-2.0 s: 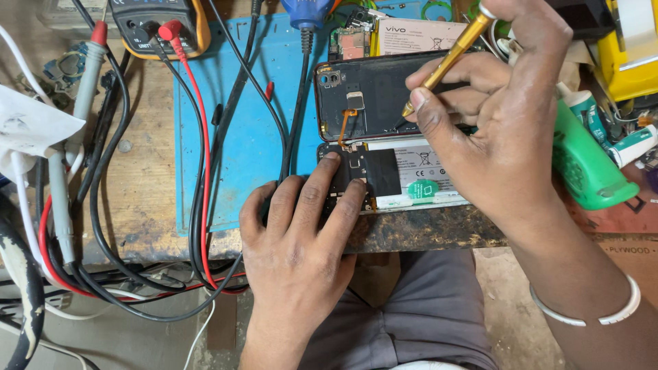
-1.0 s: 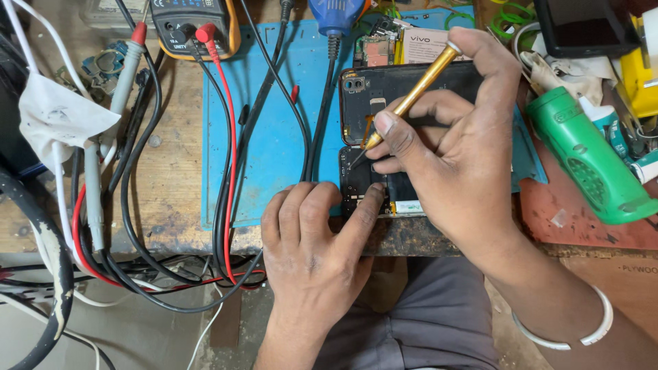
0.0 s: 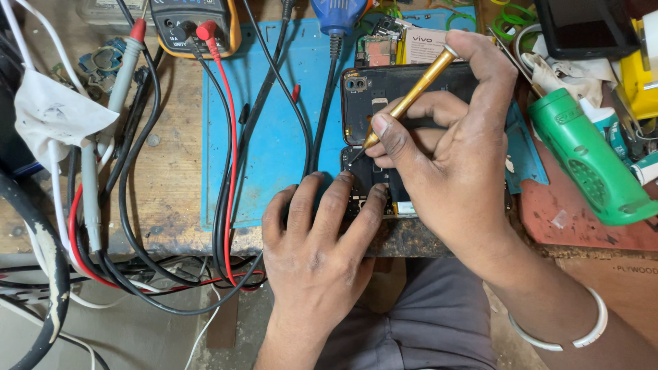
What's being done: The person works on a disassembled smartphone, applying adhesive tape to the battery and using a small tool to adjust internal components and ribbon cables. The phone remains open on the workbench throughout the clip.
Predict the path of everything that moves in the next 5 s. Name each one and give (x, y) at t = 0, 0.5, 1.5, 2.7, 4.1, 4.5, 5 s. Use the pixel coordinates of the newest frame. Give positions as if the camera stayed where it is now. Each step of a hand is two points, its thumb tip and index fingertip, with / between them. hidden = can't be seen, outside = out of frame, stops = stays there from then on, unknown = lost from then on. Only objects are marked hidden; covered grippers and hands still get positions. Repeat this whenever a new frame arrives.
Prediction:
gold precision screwdriver: (405, 104) (404, 101) (357, 112) (346, 117) (513, 75) (519, 73) (458, 87)
right hand: (381, 115)/(455, 32) (382, 119)/(454, 44) (348, 153)/(377, 70) (347, 156)/(362, 64) (491, 110)/(571, 54) (496, 98)/(574, 50) (435, 98)/(514, 43)

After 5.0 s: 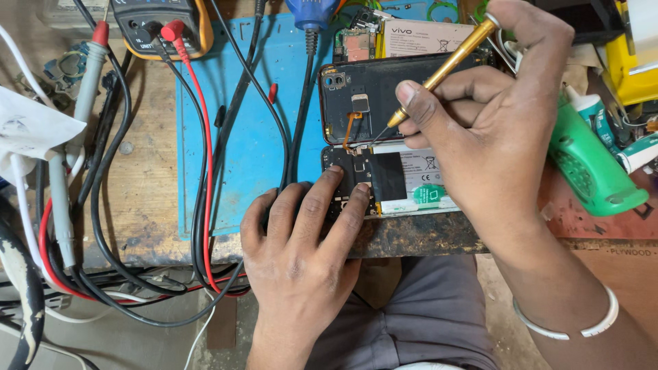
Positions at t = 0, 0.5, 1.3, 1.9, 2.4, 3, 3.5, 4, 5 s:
gold precision screwdriver: (436, 78) (428, 78) (434, 73) (519, 106) (493, 183) (457, 153) (461, 164) (469, 201) (409, 200)
left hand: (347, 241)/(361, 186) (347, 235)/(361, 186) (344, 241)/(362, 184) (368, 234)/(363, 210) (357, 216)/(352, 211) (356, 213)/(351, 197) stops
right hand: (413, 90)/(492, 28) (402, 85)/(478, 22) (417, 94)/(492, 31) (476, 138)/(485, 137) (453, 209)/(466, 199) (430, 173)/(486, 105) (430, 180)/(502, 117) (486, 197)/(434, 211) (420, 227)/(411, 181)

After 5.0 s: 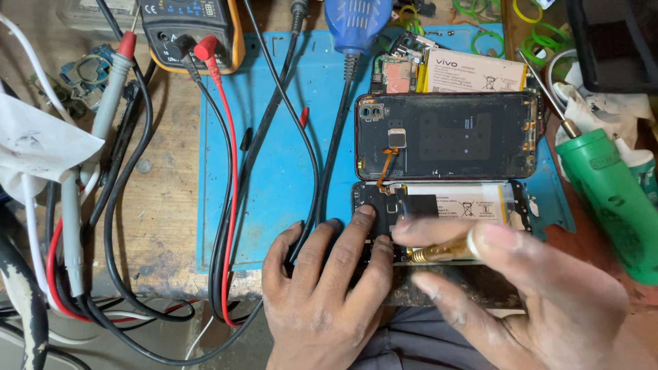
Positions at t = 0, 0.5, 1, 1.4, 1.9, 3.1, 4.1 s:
gold precision screwdriver: (444, 251) (462, 248) (452, 258) (548, 200) (488, 141) (484, 240) (474, 175)
left hand: (387, 263)/(382, 242) (386, 264)/(380, 241) (384, 262)/(380, 240) (385, 259)/(383, 239) (388, 254)/(381, 241) (393, 266)/(388, 258) (391, 256)/(384, 233)
right hand: (451, 278)/(450, 235) (451, 276)/(451, 233) (459, 268)/(455, 233) (489, 214)/(516, 173) (468, 169)/(565, 92) (460, 238)/(459, 212) (455, 198)/(520, 124)

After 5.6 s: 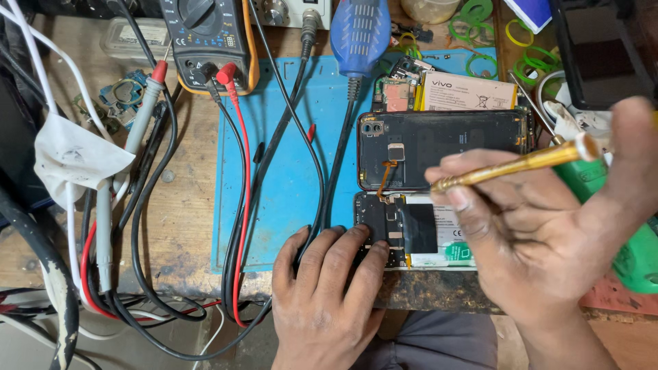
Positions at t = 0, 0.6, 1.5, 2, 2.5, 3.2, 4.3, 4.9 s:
gold precision screwdriver: (506, 169) (571, 114) (468, 254) (464, 254) (444, 262) (451, 254) (452, 238) (531, 73)
right hand: (471, 186)/(603, 106) (518, 129)/(540, 107) (442, 264)/(531, 217) (460, 279)/(506, 226) (432, 287)/(461, 233) (435, 278)/(473, 216) (437, 263)/(477, 201) (506, 109)/(584, 25)

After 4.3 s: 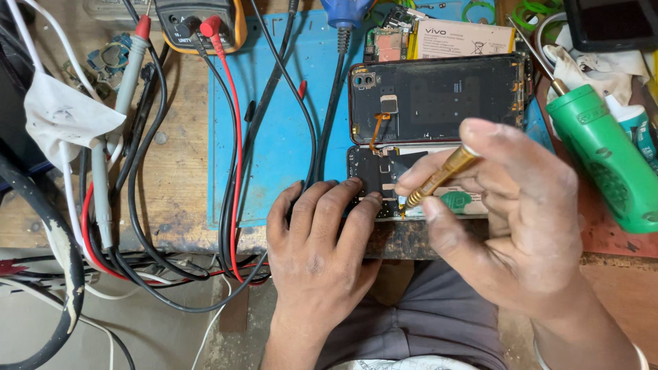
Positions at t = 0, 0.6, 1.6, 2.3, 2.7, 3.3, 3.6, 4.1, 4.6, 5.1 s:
gold precision screwdriver: (437, 180) outside (467, 23) (414, 85) (384, 110) (369, 119) (372, 115) (366, 112) (363, 116) (367, 118)
left hand: (369, 240)/(373, 194) (370, 242)/(372, 197) (374, 232)/(375, 194) (378, 229)/(378, 197) (375, 225)/(376, 203) (376, 225)/(374, 200) (372, 228)/(373, 200) stops
right hand: (424, 210)/(459, 136) (493, 39)/outside (437, 48)/outside (411, 114)/(468, 19) (376, 151)/(409, 55) (369, 155)/(398, 80) (373, 143)/(407, 68) (363, 144)/(395, 54) (357, 146)/(378, 66) (361, 142)/(382, 69)

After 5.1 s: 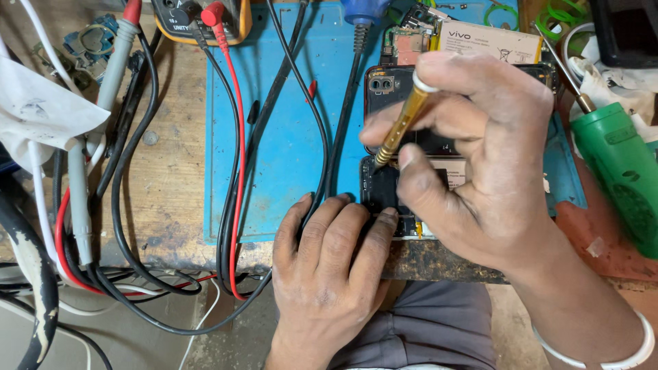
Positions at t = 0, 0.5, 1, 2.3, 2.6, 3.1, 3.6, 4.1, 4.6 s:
gold precision screwdriver: (400, 128) (493, 66) (546, 48) (557, 148) (497, 195) (483, 200) (489, 195) (506, 184) (507, 186)
black motherboard cover plate with black tape flap: (387, 192) (387, 192) (387, 192) (387, 192) (387, 192) (409, 195) (407, 192) (412, 193) (415, 196)
left hand: (385, 246)/(387, 210) (386, 244)/(380, 234) (393, 246)/(379, 248) (381, 249)/(385, 217) (388, 249)/(388, 217) (388, 250)/(389, 217) (387, 246)/(391, 211) (442, 295)/(388, 214) (400, 248)/(393, 212)
right hand: (385, 153)/(433, 74) (463, 103)/(581, 6) (536, 64)/(553, 46) (568, 171)/(532, 148) (473, 216)/(493, 180) (439, 207)/(453, 186) (442, 199)/(448, 185) (450, 192)/(453, 173) (455, 192)/(454, 172)

